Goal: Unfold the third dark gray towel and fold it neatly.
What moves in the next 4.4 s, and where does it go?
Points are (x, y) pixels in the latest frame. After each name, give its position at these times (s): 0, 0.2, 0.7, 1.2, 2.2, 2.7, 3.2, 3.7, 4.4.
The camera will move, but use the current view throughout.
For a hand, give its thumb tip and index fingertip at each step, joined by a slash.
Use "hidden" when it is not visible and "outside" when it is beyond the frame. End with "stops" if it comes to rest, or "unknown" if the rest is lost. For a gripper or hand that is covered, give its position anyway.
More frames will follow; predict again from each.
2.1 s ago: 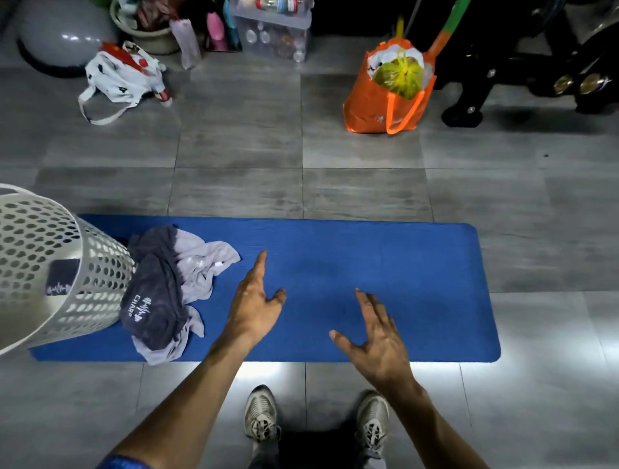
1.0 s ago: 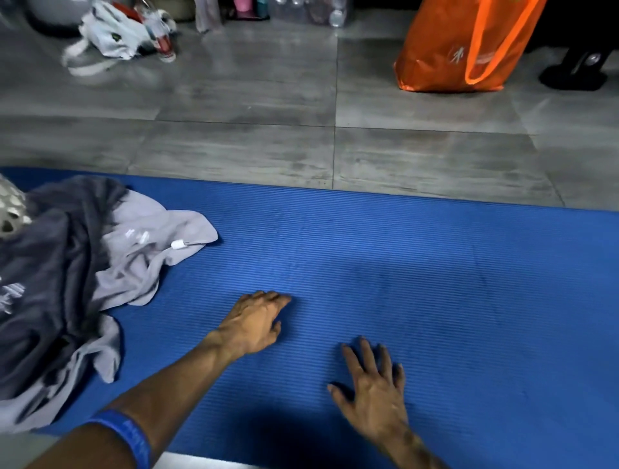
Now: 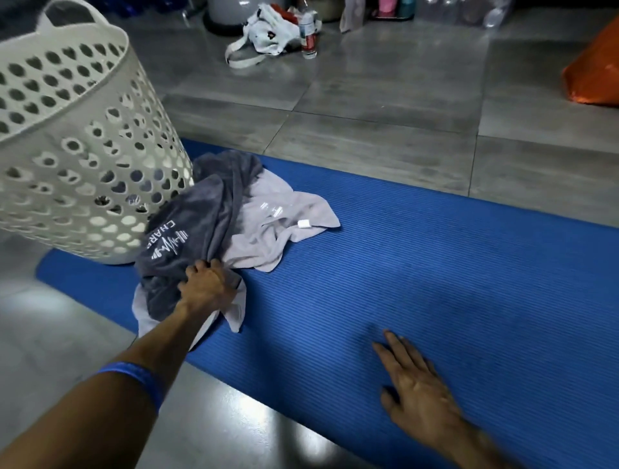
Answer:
dark gray towel with white logo: (198, 224) (198, 221) (309, 227) (463, 354) (428, 388) (480, 362) (505, 332) (502, 316) (541, 332)
left hand: (236, 280)/(219, 271) (228, 266)/(228, 263) (351, 245)/(371, 245) (533, 348)/(546, 339) (387, 400)/(391, 398) (596, 364)/(589, 337) (613, 293)/outside (612, 288)/(562, 289) (447, 302)/(416, 293)
right hand: (383, 398)/(377, 351) (386, 402)/(378, 357) (429, 368)/(430, 330) (537, 399)/(539, 372) (500, 439)/(518, 439) (592, 342)/(582, 311) outside outside outside

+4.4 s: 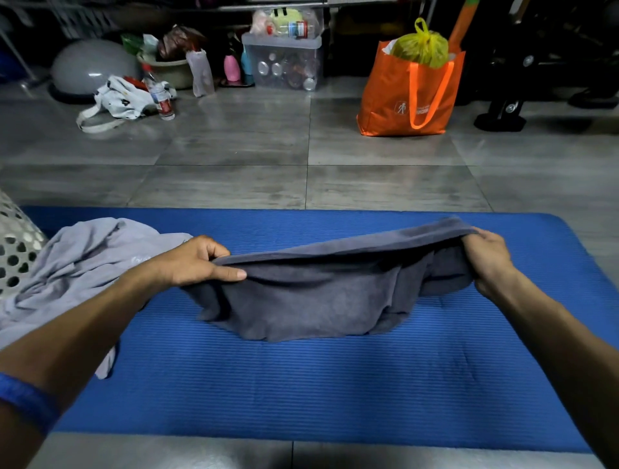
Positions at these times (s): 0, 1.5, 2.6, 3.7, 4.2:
dark gray towel with white logo: (334, 285) (326, 250) (331, 168) (351, 300) (358, 294)
left hand: (248, 277)/(223, 276) (209, 308)/(212, 305) (185, 149)/(188, 140) (307, 314)/(311, 307) (394, 374)/(393, 349)
right hand: (457, 238)/(445, 238) (472, 286)/(467, 281) (503, 155)/(511, 147) (503, 360)/(498, 347) (516, 333)/(528, 330)

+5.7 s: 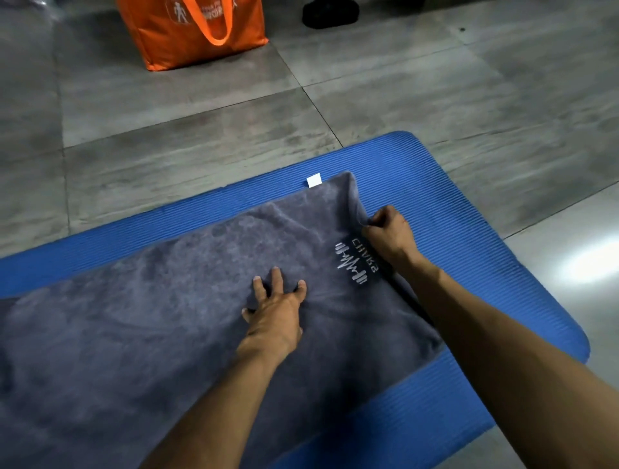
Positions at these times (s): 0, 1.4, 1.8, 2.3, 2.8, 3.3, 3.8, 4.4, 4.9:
dark gray towel with white logo: (179, 334) (186, 353) (207, 345) (221, 324) (217, 316) (223, 320) (213, 341) (264, 336) (222, 392)
left hand: (296, 324)/(302, 277) (317, 385)/(312, 342) (318, 335)/(314, 296) (314, 337)/(317, 280) (309, 338)/(315, 280) (309, 334)/(314, 287) (332, 397)/(330, 348) (226, 426)/(250, 371) outside
right hand: (366, 229)/(373, 226) (475, 268)/(476, 275) (460, 252)/(465, 241) (408, 198)/(408, 192) (407, 192)/(415, 179) (422, 298)/(423, 276) (492, 312)/(501, 322) (358, 371)/(359, 347) outside

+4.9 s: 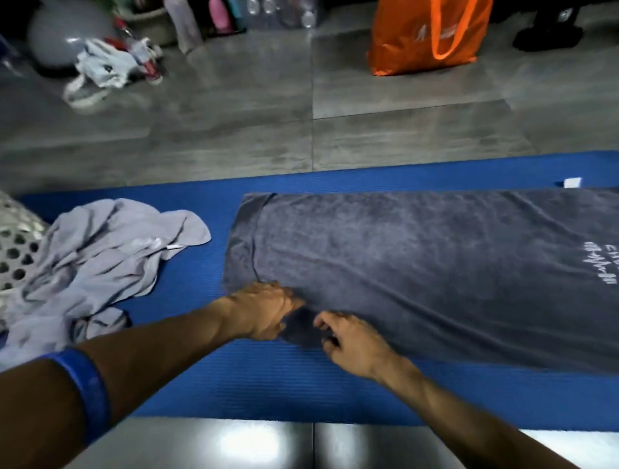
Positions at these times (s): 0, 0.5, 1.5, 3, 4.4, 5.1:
dark gray towel with white logo: (445, 276) (394, 277) (349, 264) (392, 275) (331, 291) (338, 245)
left hand: (285, 321)/(303, 297) (244, 331)/(255, 298) (247, 345)/(242, 343) (240, 373)/(243, 359) (258, 340)/(259, 310) (222, 310)/(210, 313)
right hand: (322, 341)/(313, 323) (287, 370)/(268, 357) (265, 202)/(255, 199) (311, 387)/(308, 359) (244, 224)/(247, 201) (221, 238)/(232, 241)

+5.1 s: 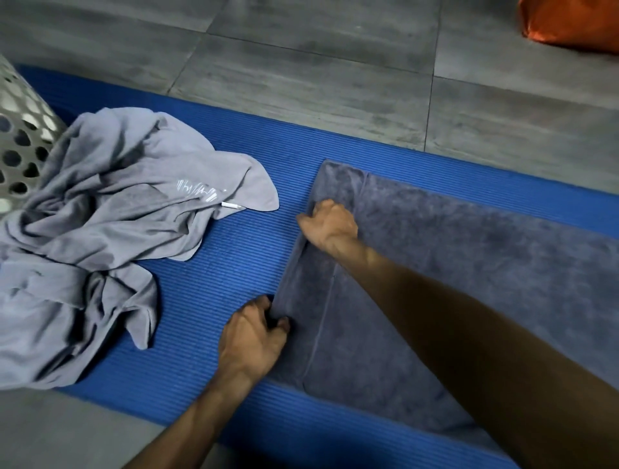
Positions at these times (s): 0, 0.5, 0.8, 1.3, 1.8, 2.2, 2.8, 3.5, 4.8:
dark gray towel with white logo: (484, 285) (547, 326) (576, 329) (533, 333) (530, 329) (527, 315) (527, 304) (610, 355) outside
left hand: (289, 315)/(274, 316) (347, 367)/(351, 346) (360, 404)/(374, 383) (348, 423)/(354, 409) (353, 387)/(362, 372) (355, 372)/(353, 329) (366, 409)/(384, 365) (371, 358)/(364, 347) (428, 413)/(441, 379)
right hand: (300, 214)/(310, 220) (381, 232)/(390, 235) (399, 232)/(407, 222) (390, 199)/(391, 173) (406, 198)/(408, 176) (353, 228)/(365, 195) (344, 212)/(367, 181) (393, 241)/(407, 258) (452, 228)/(451, 215)

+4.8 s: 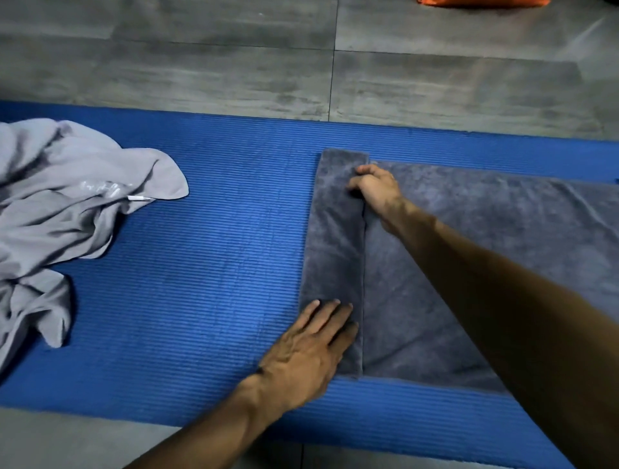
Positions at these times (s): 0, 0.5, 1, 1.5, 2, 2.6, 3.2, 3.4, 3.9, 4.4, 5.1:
dark gray towel with white logo: (513, 266) (501, 264) (496, 255) (499, 255) (509, 276) (447, 281) (492, 290) (490, 290) (486, 287) (473, 269) (463, 259)
left hand: (335, 356)/(349, 324) (343, 332)/(344, 295) (346, 341)/(352, 298) (342, 348)/(363, 306) (315, 308)/(300, 319) (258, 331)/(246, 319) (326, 399)/(337, 353) (307, 402)/(326, 372) (318, 368)/(335, 343) (338, 352)/(356, 310) (343, 389)/(372, 333)
right hand: (347, 184)/(348, 173) (335, 220)/(330, 192) (320, 182)/(338, 154) (303, 197)/(326, 172) (300, 233)/(312, 234) (272, 218)/(280, 231) (355, 240)/(363, 244) (352, 244)/(357, 245) (347, 248)/(345, 235) (309, 214)/(311, 186) (299, 192)/(324, 152)

